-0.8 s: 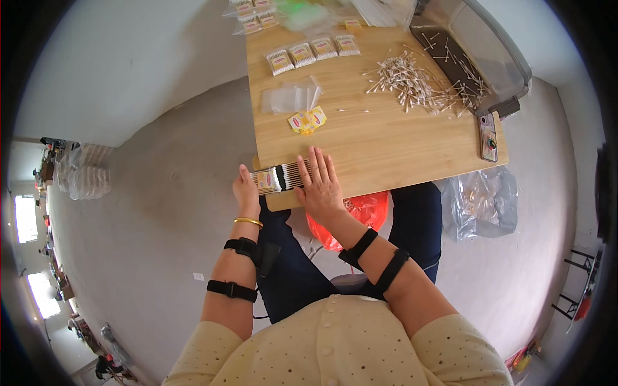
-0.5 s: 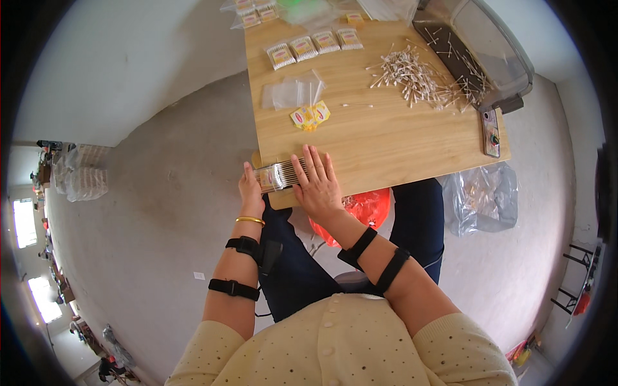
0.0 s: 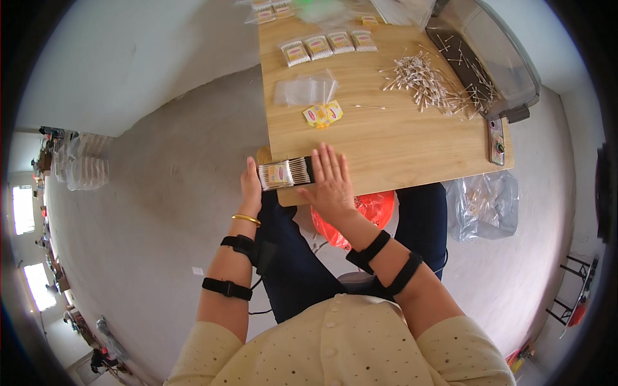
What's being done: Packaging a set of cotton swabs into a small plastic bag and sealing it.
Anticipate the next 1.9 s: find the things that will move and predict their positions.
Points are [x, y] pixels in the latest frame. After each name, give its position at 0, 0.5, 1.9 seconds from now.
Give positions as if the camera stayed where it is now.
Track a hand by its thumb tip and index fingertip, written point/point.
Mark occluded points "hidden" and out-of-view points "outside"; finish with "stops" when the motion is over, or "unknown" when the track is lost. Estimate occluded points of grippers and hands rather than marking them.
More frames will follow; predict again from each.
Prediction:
bunch of cotton swabs: [292, 172] [282, 173] [272, 175]
left hand: [246, 156]/[261, 169] [259, 154]/[262, 165] [373, 165]/[371, 135]
right hand: [297, 190]/[314, 151] [281, 194]/[295, 153] [412, 132]/[414, 131]

